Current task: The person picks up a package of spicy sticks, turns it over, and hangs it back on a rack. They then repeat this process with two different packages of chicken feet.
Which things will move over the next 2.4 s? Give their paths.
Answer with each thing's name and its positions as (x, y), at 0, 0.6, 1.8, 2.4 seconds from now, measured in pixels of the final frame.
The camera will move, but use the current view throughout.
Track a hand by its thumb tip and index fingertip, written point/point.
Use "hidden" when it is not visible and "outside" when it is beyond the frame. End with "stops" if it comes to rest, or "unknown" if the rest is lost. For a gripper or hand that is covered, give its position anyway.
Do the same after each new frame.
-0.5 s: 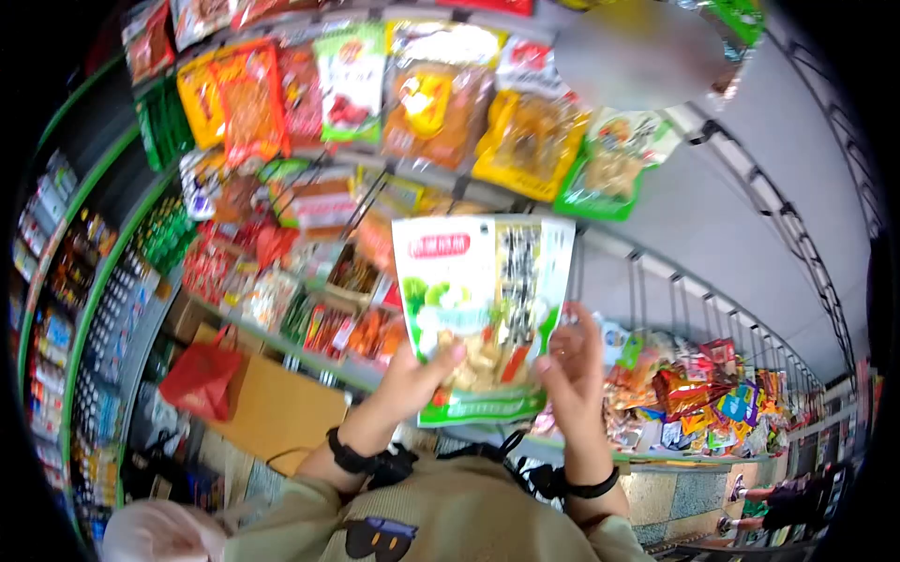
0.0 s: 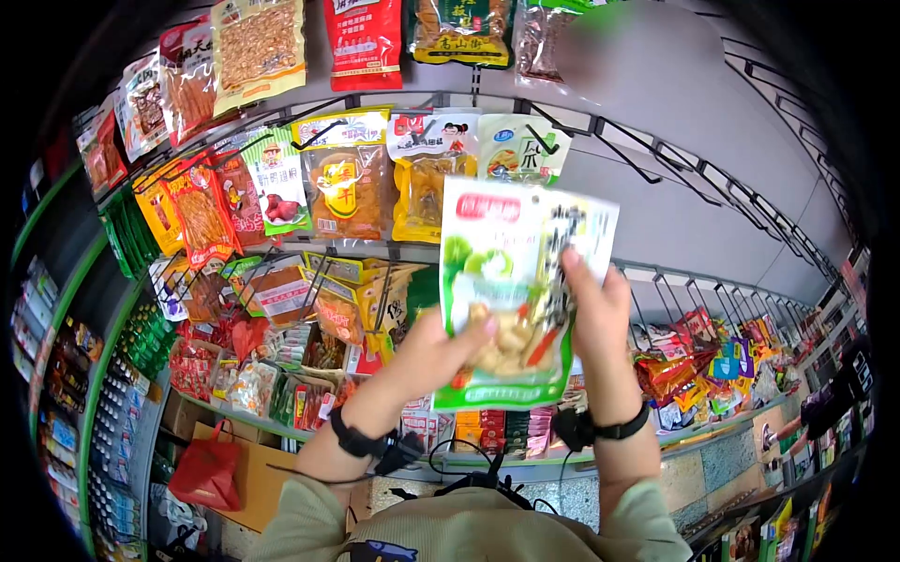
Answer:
green and white lemon chicken feet package: (517, 292) (534, 240) (518, 215) (518, 215)
left hand: (492, 323)/(504, 311) (526, 248)/(533, 240) (463, 348)/(466, 336) (468, 399)/(471, 397)
right hand: (571, 255)/(558, 252) (585, 191)/(572, 190) (607, 294)/(601, 288) (547, 363)/(538, 368)

